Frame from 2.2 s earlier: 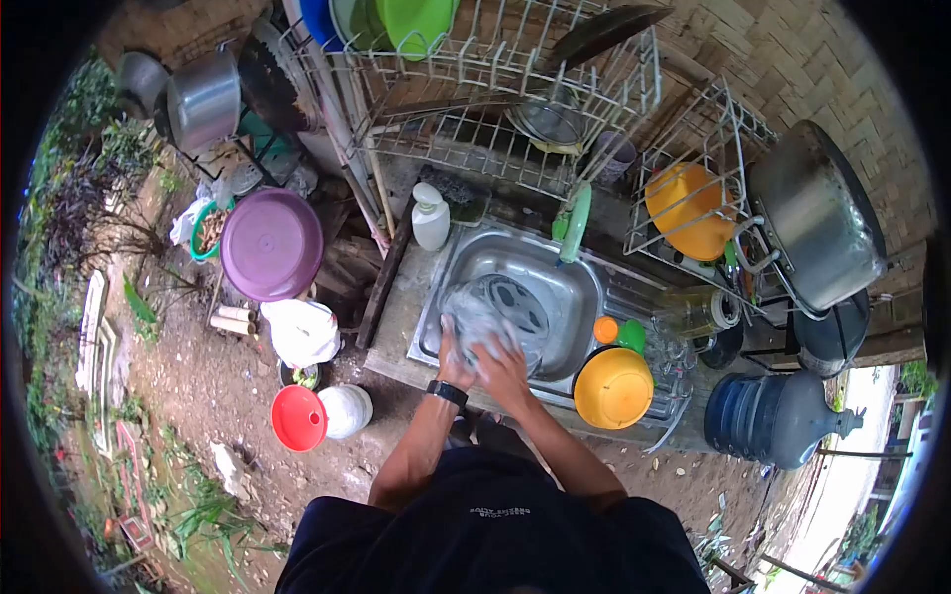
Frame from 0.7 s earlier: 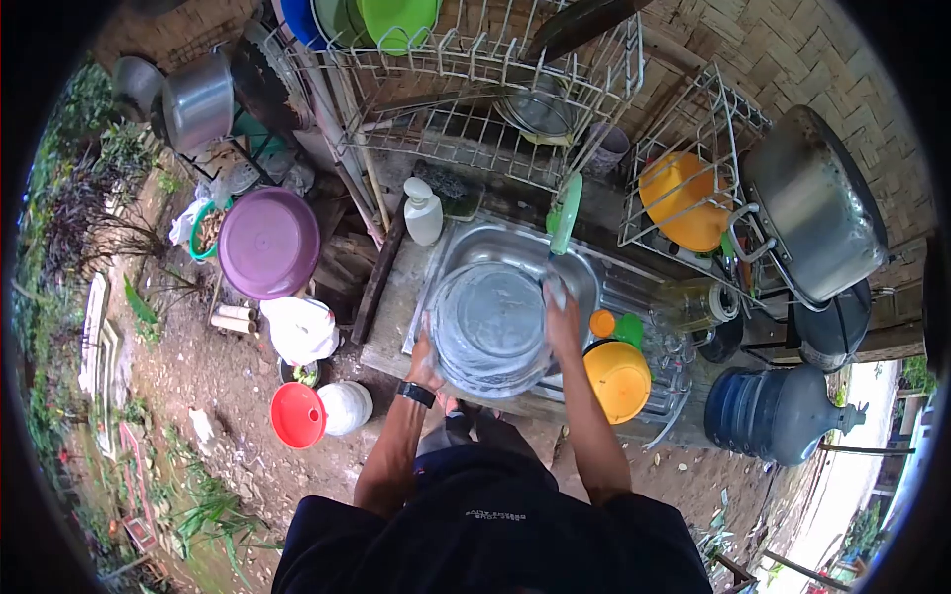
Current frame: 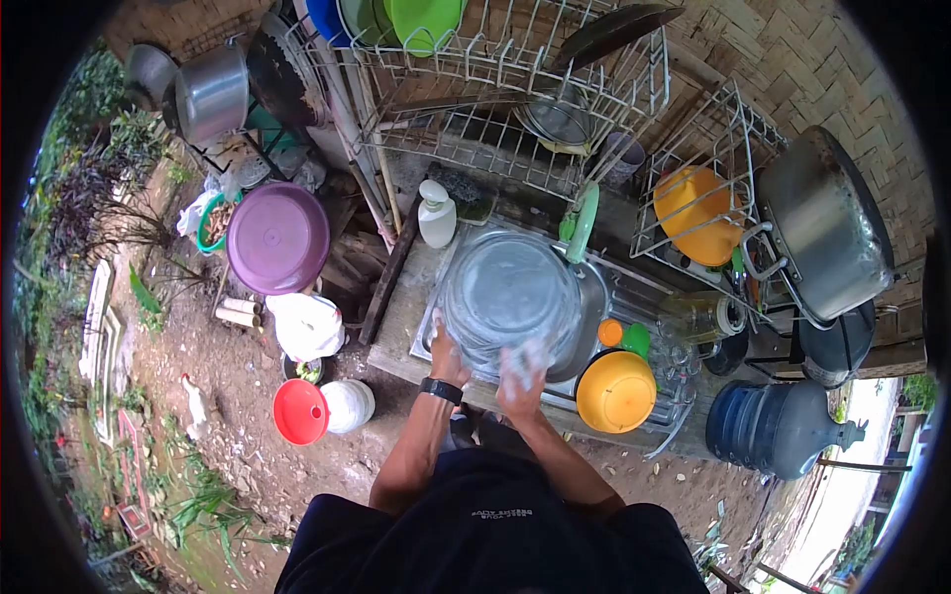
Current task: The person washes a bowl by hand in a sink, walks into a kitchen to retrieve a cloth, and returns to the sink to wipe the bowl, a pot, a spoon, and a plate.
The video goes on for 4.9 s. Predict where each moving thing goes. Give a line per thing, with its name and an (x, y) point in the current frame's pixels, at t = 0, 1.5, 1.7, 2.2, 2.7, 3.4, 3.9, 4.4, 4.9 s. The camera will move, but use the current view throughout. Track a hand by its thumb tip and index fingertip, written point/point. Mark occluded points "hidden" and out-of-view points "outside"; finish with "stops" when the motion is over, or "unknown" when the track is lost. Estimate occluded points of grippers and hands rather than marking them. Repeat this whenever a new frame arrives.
grey bowl: (510, 303) (522, 342) (527, 334) (510, 323) (524, 311) (517, 287) (551, 315) (563, 324) (527, 305)
dark green scouring cloth: (525, 358) (492, 355) (513, 298) (482, 200) stops
left hand: (438, 315)/(460, 310) (479, 361)/(474, 341) (484, 369)/(478, 348) (478, 351)/(476, 345) (496, 336)/(493, 326) (552, 322)/(545, 297) (563, 272)/(556, 253) (578, 282)/(588, 267) (514, 255)/(509, 276)
right hand: (510, 367)/(506, 350) (502, 357)/(489, 336) (501, 297)/(513, 285) (538, 261)/(539, 253) (543, 262)/(542, 228) (548, 273)/(549, 277) (569, 266)/(568, 275) (577, 273)/(578, 281) (534, 257)/(534, 247)

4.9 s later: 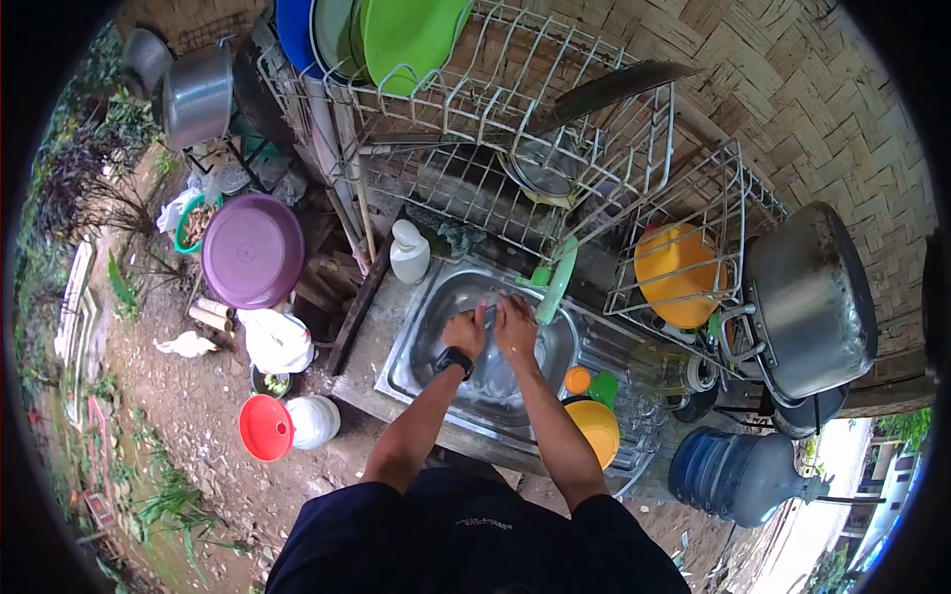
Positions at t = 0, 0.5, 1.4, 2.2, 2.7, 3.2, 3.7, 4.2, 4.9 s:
grey bowl: (495, 353) (503, 351) (511, 334) (543, 330) (556, 348) (536, 388) (508, 361) (488, 354) (512, 327)
left hand: (485, 304)/(479, 323) (487, 322)/(478, 335) (487, 311)/(474, 322) (528, 378)/(532, 364) (514, 338)/(506, 327) (528, 344)/(527, 333) (484, 325)/(495, 306) (475, 341)/(493, 311) (539, 330)/(549, 309)
right hand: (506, 306)/(507, 294) (511, 322)/(518, 314) (524, 331)/(521, 321) (565, 357)/(587, 329) (586, 381)/(607, 355) (580, 383)/(579, 361) (536, 328)/(540, 318) (516, 315)/(510, 310) (554, 322)/(551, 317)

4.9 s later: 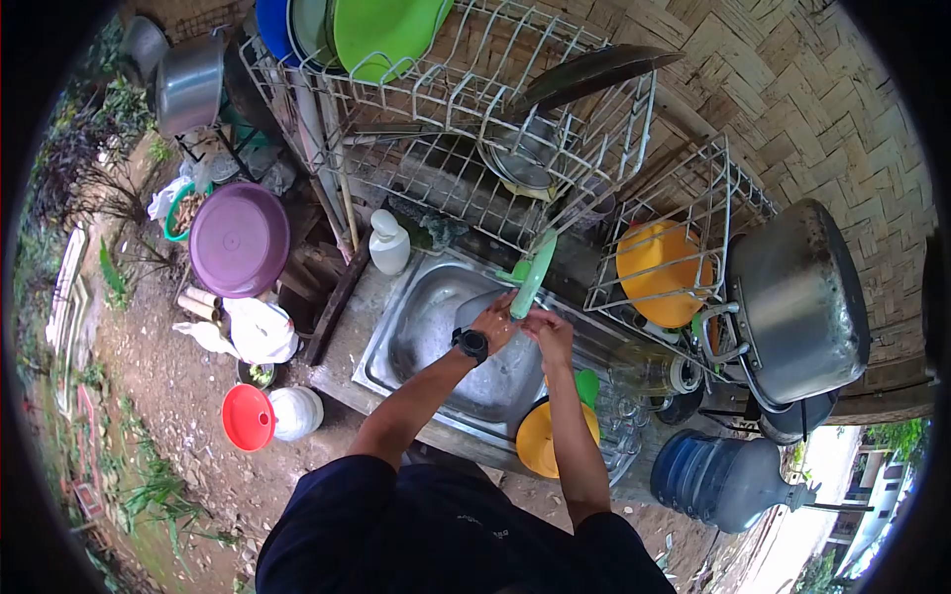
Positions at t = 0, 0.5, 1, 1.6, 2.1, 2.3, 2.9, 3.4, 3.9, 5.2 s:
grey bowl: (490, 321) (496, 331) (484, 319) (487, 302) (467, 344) (460, 346) (481, 362) (512, 340) (499, 341) (501, 333)
left hand: (517, 324)/(529, 304) (477, 330)/(486, 307) (453, 339)/(451, 333) (444, 328)/(450, 323) (432, 375)/(435, 373) (432, 362)/(413, 349) (490, 327)/(491, 316) (494, 316)/(497, 313) (488, 330)/(493, 323) (486, 333)/(489, 325)
right hand: (533, 317)/(530, 312) (525, 322)/(527, 315) (491, 312)/(483, 302) (474, 369)/(470, 347) (508, 335)/(518, 313) (496, 323)/(513, 313) (491, 330)/(486, 323) (495, 358)/(499, 338) (499, 342)/(498, 339) (504, 338)/(503, 334)

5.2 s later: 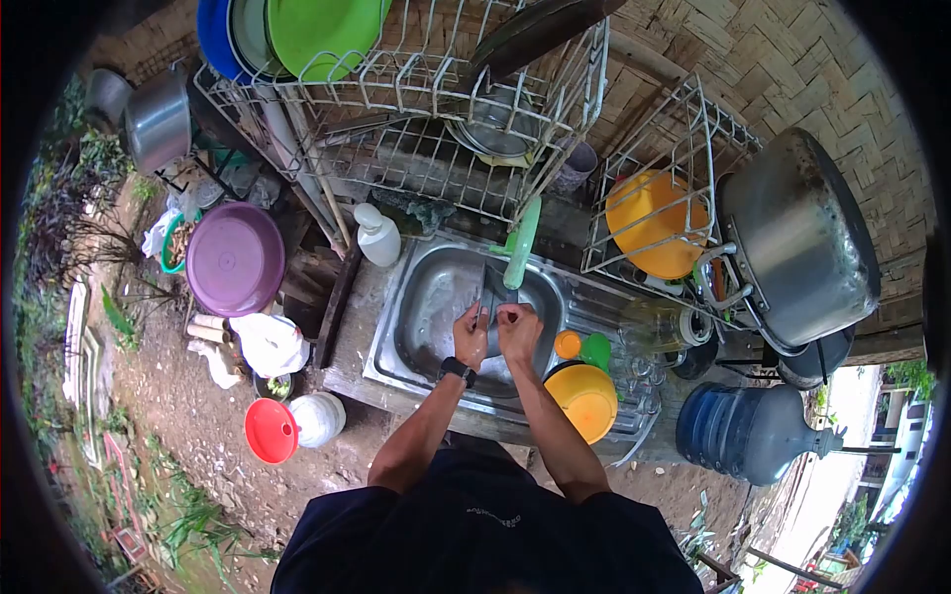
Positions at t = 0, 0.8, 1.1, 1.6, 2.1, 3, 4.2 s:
grey bowl: (501, 307) (494, 310) (499, 315) (502, 328) (519, 320) (520, 314) (503, 321)
left hand: (486, 309)/(488, 301) (484, 317)/(485, 307) (483, 313)/(489, 310) (508, 300)/(503, 292) (530, 308)/(521, 300) (526, 305)/(528, 292) (501, 378)/(519, 364)
right hand: (505, 312)/(503, 308) (500, 316)/(504, 316) (521, 308)/(525, 301) (512, 293)/(509, 289) (547, 274)/(541, 300) (520, 303)/(518, 295) (528, 352)/(525, 343)

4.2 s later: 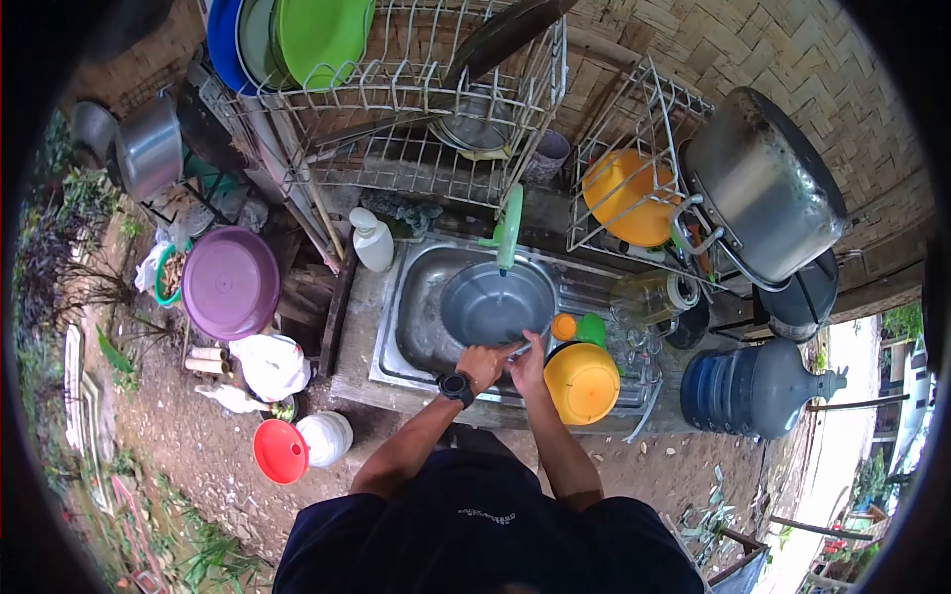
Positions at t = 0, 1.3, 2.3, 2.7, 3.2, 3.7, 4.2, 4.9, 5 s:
grey bowl: (499, 306) (486, 314) (569, 316) (536, 304) (503, 319) (517, 317) (542, 309) (558, 362) (580, 371)
left hand: (504, 360)/(519, 345) (437, 311)/(440, 304) (515, 304)/(509, 301) (488, 321)/(491, 320) (469, 321)/(474, 321) (504, 284)/(501, 292) (482, 282)/(481, 279) (499, 346)/(498, 335) (520, 353)/(519, 343)
right hand: (526, 333)/(523, 327) (530, 332)/(510, 328) (606, 308)/(609, 330) (545, 304)/(583, 305) (487, 353)/(529, 306) (543, 330)/(566, 319) (546, 332)/(577, 313) (540, 409)/(579, 381) (587, 406)/(634, 403)

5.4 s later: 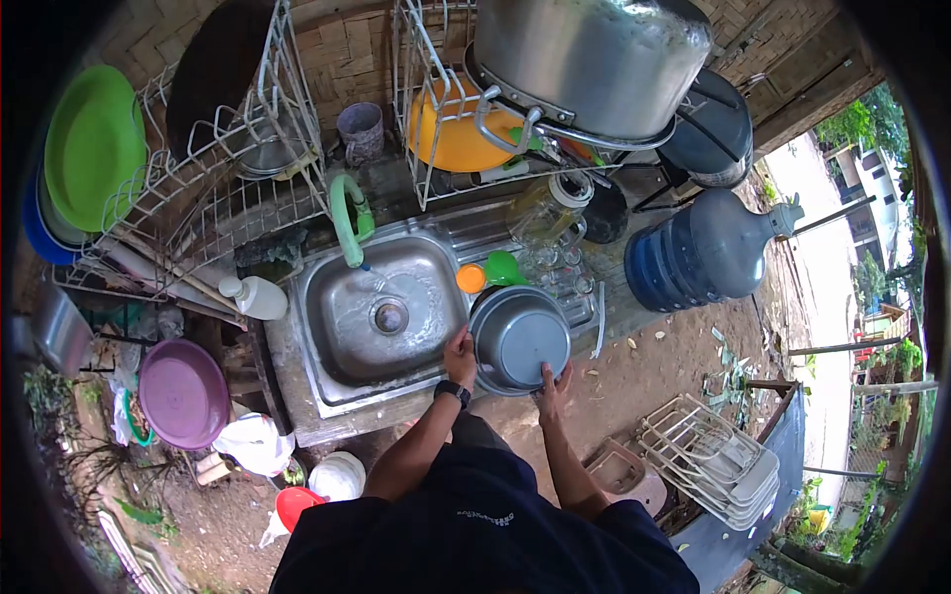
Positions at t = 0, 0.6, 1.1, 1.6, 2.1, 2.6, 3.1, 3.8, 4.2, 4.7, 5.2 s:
grey bowl: (520, 340) (511, 322) stops
left hand: (471, 334)/(467, 325) (462, 320)/(458, 313) (369, 283)/(378, 275) (338, 259)/(355, 241) (355, 238)/(360, 229) (386, 294)/(388, 291) (386, 329)/(386, 334) (408, 392)/(406, 382) (485, 421)/(486, 413) (604, 416)/(602, 413) (638, 379)/(636, 378)
right hand: (547, 366)/(564, 357) (540, 338)/(560, 325) (376, 270)/(375, 264) (378, 232)/(365, 228) (367, 231)/(357, 229) (387, 290)/(389, 288) (403, 332)/(394, 323) (434, 393)/(428, 383) (518, 426)/(514, 418) (625, 454)/(624, 449) (672, 454)/(669, 453)

